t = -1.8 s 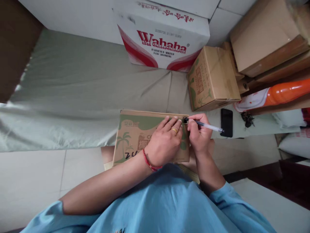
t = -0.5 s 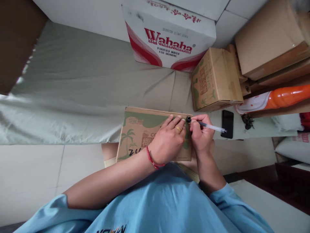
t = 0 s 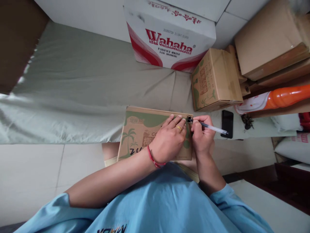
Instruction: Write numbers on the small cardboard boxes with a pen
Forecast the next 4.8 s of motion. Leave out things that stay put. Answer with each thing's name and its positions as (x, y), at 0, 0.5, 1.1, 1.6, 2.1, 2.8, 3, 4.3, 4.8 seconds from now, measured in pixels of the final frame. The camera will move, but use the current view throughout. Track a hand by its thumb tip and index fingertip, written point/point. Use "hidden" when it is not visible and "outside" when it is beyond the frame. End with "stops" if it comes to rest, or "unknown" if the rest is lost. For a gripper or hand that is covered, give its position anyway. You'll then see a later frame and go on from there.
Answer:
pen with black grip: (210, 127) (210, 127) (212, 128) (214, 126) (214, 127) (213, 123) (222, 127) (205, 121) (205, 121)
black smartphone: (227, 124) (227, 124) (227, 124) (227, 124) (227, 124) (227, 124) (227, 124) (225, 120) (221, 130)
left hand: (183, 133)/(186, 126) (184, 132)/(186, 125) (183, 132)/(187, 125) (183, 132)/(186, 125) (183, 131)/(187, 125) (183, 131)/(186, 125) (183, 132)/(187, 125) (155, 155)/(164, 142) (158, 154)/(165, 141)
right hand: (195, 120)/(194, 121) (195, 122)/(193, 124) (198, 123)/(197, 125) (200, 121)/(199, 122) (199, 122)/(198, 123) (200, 117)/(199, 118) (209, 118)/(208, 116) (218, 125)/(229, 127) (214, 135)/(225, 136)

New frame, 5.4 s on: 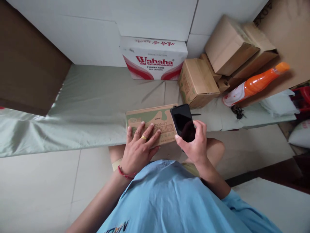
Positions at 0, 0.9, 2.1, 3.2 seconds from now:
black smartphone: (183, 123) (178, 122) (221, 116) (214, 114)
left hand: (157, 144)/(161, 131) (158, 144)/(161, 132) (158, 144)/(161, 131) (126, 136)/(139, 136)
right hand: (178, 134)/(191, 122) (170, 131)/(186, 121) (214, 119)/(226, 118) (185, 135)/(183, 126)

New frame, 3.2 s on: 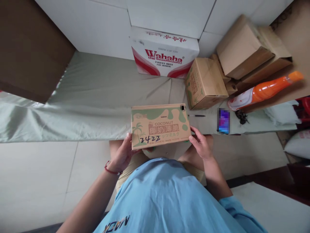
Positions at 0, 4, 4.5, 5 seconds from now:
small coconut-print cardboard box marked 2422: (160, 126) (56, 48) stops
small coconut-print cardboard box: (205, 83) (205, 83) (205, 81) (194, 99)
right hand: (190, 136)/(187, 126) (195, 93)/(222, 78) (202, 94)/(220, 84) unknown

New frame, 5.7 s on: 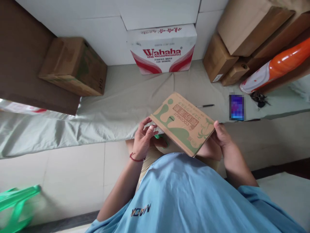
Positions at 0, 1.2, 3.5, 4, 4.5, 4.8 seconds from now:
small coconut-print cardboard box: (183, 124) (200, 120) (154, 122) (174, 126) (170, 136) (158, 121)
left hand: (154, 126)/(152, 119) (171, 144)/(164, 129) unknown
right hand: (215, 121)/(200, 121) (235, 122)/(226, 114) (192, 136)/(190, 117) (210, 128)/(212, 115) (206, 123)/(202, 116) (190, 124)/(187, 115)

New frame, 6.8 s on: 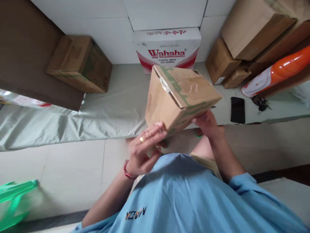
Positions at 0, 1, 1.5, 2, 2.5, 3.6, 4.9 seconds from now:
small coconut-print cardboard box: (180, 100) (182, 103) (185, 104) (184, 106) (185, 105) hidden (185, 105)
pen with black grip: hidden (212, 109) (202, 52) (165, 57) (167, 56) (169, 53) (174, 53)
left hand: (158, 148)/(165, 131) (196, 137)/(192, 108) (196, 130)/(188, 106) (201, 130)/(189, 107) (201, 130)/(187, 98) unknown
right hand: (191, 120)/(191, 104) (213, 111)/(213, 109) (185, 58)/(187, 60) (160, 74)/(167, 78) (159, 76)/(164, 80) (156, 65)/(166, 72) (163, 65)/(168, 71)

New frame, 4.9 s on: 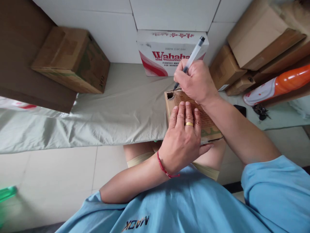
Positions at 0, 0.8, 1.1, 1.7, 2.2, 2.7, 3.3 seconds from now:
pen with black grip: (189, 63) (189, 65) (200, 61) (212, 90) (220, 109) (220, 109) hidden
black smartphone: (241, 111) (241, 111) (241, 111) (241, 111) (244, 116) (242, 118) (247, 108)
left hand: (211, 144)/(197, 109) (211, 144)/(197, 109) (211, 145)/(197, 109) (207, 142)/(199, 116) (201, 142)/(204, 114) (196, 143)/(200, 127) (193, 146)/(197, 128)
right hand: (173, 73)/(180, 80) (173, 75)/(180, 84) (176, 64)/(180, 72) (208, 116)/(206, 113) (234, 119)/(252, 118) (230, 121)/(246, 123) (232, 113)/(242, 104)

